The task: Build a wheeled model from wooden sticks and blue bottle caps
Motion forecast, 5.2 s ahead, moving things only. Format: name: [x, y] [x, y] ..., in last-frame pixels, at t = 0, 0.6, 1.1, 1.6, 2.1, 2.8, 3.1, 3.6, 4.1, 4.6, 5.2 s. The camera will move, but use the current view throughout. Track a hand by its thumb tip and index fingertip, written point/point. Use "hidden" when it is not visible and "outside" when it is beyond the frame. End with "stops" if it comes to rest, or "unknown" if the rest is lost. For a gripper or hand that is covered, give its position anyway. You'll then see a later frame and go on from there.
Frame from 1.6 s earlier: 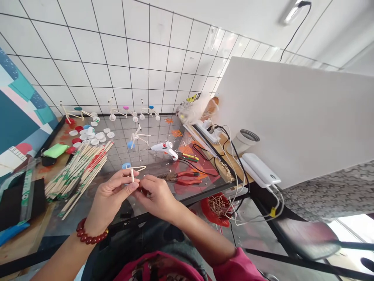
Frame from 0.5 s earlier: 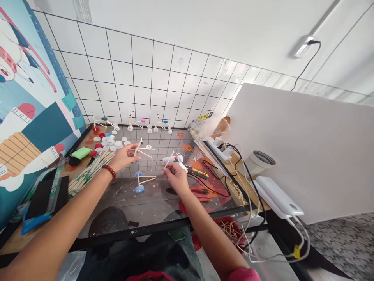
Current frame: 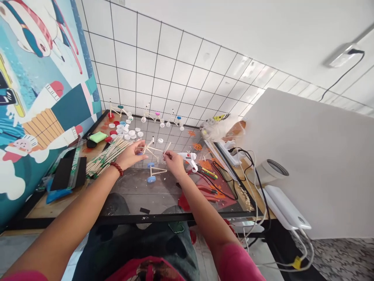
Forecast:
short wooden stick: [167, 149] [168, 150] [167, 149] [168, 149] [172, 148] [167, 149] [166, 149] [166, 150] [166, 150] [167, 149] [172, 159]
left hand: [149, 157]/[146, 142] [150, 160]/[146, 143] [150, 161]/[147, 143] [148, 151]/[146, 139] [151, 152]/[150, 145] [142, 151]/[142, 146] [144, 151]/[143, 147] [143, 152]/[144, 147] [162, 153]/[166, 151] unknown
right hand: [164, 156]/[162, 157] [165, 158]/[163, 159] [164, 157]/[162, 158] [165, 157]/[164, 159] [168, 161]/[167, 159] [164, 158]/[163, 158] [164, 159]/[163, 157] [163, 160]/[163, 159] [164, 159]/[163, 159] [164, 159]/[164, 158] [192, 177]/[191, 174]

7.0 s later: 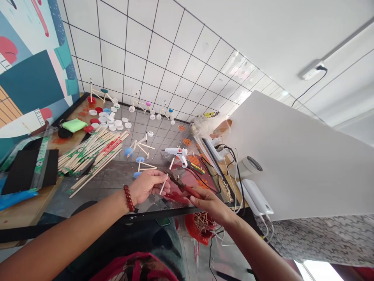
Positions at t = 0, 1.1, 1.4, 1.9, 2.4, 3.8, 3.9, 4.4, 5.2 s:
short wooden stick: [167, 176] [164, 122] [167, 121] [160, 117] [162, 148] [162, 155] [161, 154] [161, 160] [157, 163]
red-handled pliers: [182, 187] [180, 130] [181, 131] [175, 131] [173, 161] [176, 173] [175, 173] [172, 176] [167, 176]
left hand: [168, 177]/[167, 181] [167, 126]/[165, 128] [166, 128]/[164, 131] [160, 121]/[157, 126] [165, 147]/[160, 156] [159, 159]/[160, 167] [158, 160]/[159, 168] [159, 166]/[160, 173] [160, 165]/[154, 171]
right hand: [188, 197]/[181, 196] [178, 139]/[185, 143] [180, 142]/[182, 140] [172, 141]/[177, 142] [175, 168]/[174, 167] [169, 180]/[175, 183] [169, 181]/[175, 184] [167, 182]/[168, 180] [163, 188]/[168, 183]

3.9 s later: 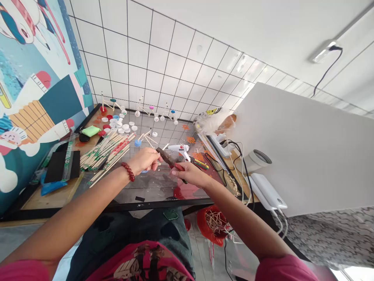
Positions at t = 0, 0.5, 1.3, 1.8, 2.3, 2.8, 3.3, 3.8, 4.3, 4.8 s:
short wooden stick: [162, 150] [162, 155] [159, 158] [161, 147] [164, 150] [165, 152] [166, 154] [166, 154] [169, 155] [170, 155]
left hand: [160, 155]/[161, 162] [160, 160]/[162, 166] [162, 159]/[156, 164] [164, 143]/[164, 153] [167, 150]/[164, 156] [162, 155]/[164, 159] [163, 157]/[166, 161] [164, 156]/[164, 163] [168, 157]/[165, 164] [167, 158]/[167, 164]
right hand: [170, 173]/[177, 176] [168, 173]/[170, 173] [165, 180]/[170, 175] [171, 174]/[170, 159] [174, 175]/[173, 169] [176, 180]/[168, 161] [177, 183]/[173, 175] [177, 179]/[175, 173] [172, 175]/[173, 171] [177, 183]/[170, 168]

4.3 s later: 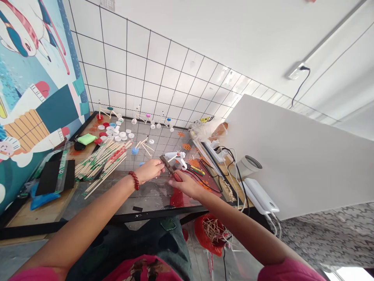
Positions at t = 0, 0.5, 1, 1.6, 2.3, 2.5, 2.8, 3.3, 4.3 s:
short wooden stick: [167, 162] [167, 163] [165, 163] [163, 163] [147, 155] [144, 154] [138, 153] [142, 155] [142, 155]
red-handled pliers: [171, 170] [172, 171] [171, 170] [168, 170] [174, 177] [176, 179] [176, 179] [175, 179] [178, 182]
white hot glue gun: [178, 157] [178, 157] [178, 157] [178, 157] [178, 157] [178, 157] [178, 157] [178, 157] [181, 147]
left hand: [166, 165]/[163, 172] [165, 165]/[165, 172] [166, 166]/[164, 173] [163, 165]/[162, 171] [146, 155]/[149, 159] [143, 153]/[146, 157] [138, 154]/[141, 154] [141, 157]/[144, 157] [139, 157]/[143, 155]
right hand: [170, 183]/[170, 179] [175, 191]/[168, 176] [174, 188]/[170, 176] [172, 183]/[171, 179] [171, 186]/[179, 178] [178, 185]/[182, 180] [177, 186]/[181, 179] [175, 185]/[180, 179] [181, 153]/[181, 152]

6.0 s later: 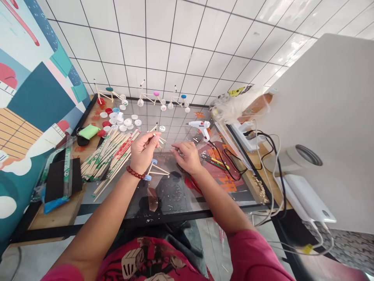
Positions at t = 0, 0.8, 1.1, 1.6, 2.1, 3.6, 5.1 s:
short wooden stick: [159, 138] [169, 147] [171, 148] [176, 137] [179, 139] [171, 145] [183, 140]
stick frame with one blue cap: [154, 131] [154, 131] [154, 131] [154, 131] [154, 136] [162, 139] [162, 138]
left hand: [158, 136]/[161, 135] [168, 146]/[171, 145] [170, 148]/[172, 148] [140, 131]/[142, 129] [156, 131]/[152, 132] [161, 133]/[162, 132] [164, 138]/[158, 127]
right hand: [171, 149]/[171, 147] [169, 154]/[167, 148] [170, 151]/[169, 153] [174, 143]/[173, 142] [178, 143]/[177, 142] [170, 148]/[170, 148] [181, 141]/[180, 142]

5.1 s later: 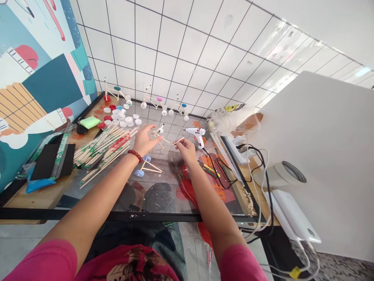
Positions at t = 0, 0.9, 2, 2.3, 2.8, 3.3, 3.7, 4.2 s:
short wooden stick: [179, 141] [171, 146] [171, 167] [172, 168] [180, 165] hidden hidden hidden
red-handled pliers: [182, 181] [182, 181] [188, 171] [188, 172] [193, 171] [190, 172] [188, 171] [187, 168]
left hand: [161, 136]/[156, 126] [174, 141]/[174, 142] [184, 165]/[179, 168] [184, 167]/[178, 170] [185, 168]/[180, 174] [184, 167]/[177, 172] [180, 160]/[178, 170] [181, 159]/[175, 166]
right hand: [176, 142]/[175, 143] [185, 191]/[191, 197] [188, 187]/[185, 180] [187, 186]/[189, 187] [192, 184]/[189, 178] [193, 184]/[188, 178] [194, 184]/[190, 181] [190, 180]/[190, 177]

